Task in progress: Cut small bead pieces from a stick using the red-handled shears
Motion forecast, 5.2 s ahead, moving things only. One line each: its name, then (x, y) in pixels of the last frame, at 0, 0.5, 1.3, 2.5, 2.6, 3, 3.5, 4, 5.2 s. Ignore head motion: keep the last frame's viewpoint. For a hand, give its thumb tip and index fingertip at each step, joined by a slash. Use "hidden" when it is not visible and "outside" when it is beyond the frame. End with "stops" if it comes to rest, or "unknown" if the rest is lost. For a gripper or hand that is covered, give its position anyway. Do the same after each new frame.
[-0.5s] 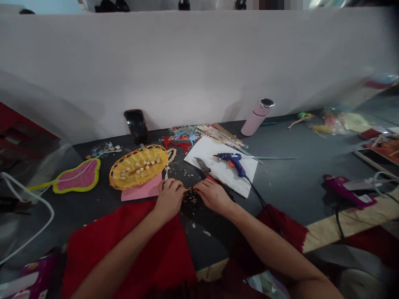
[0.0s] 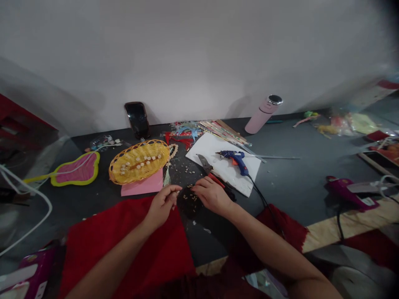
short thin wooden stick: (177, 192) (177, 192) (172, 171) (173, 174) (173, 174) (172, 175) (170, 173) (173, 174) (171, 170)
left hand: (176, 193)/(181, 190) (179, 192)/(180, 190) (173, 172)/(174, 172) (173, 175)/(177, 177) (174, 175)/(177, 176) (173, 174)/(177, 179) (172, 174)/(174, 180) (172, 174)/(175, 178) (173, 174)/(175, 171)
right hand: (197, 192)/(192, 191) (191, 192)/(191, 194) (180, 171)/(175, 168) (177, 176)/(169, 171) (177, 176)/(168, 170) (176, 176)/(169, 172) (175, 176)/(169, 176) (176, 173)/(175, 175) (177, 168)/(177, 171)

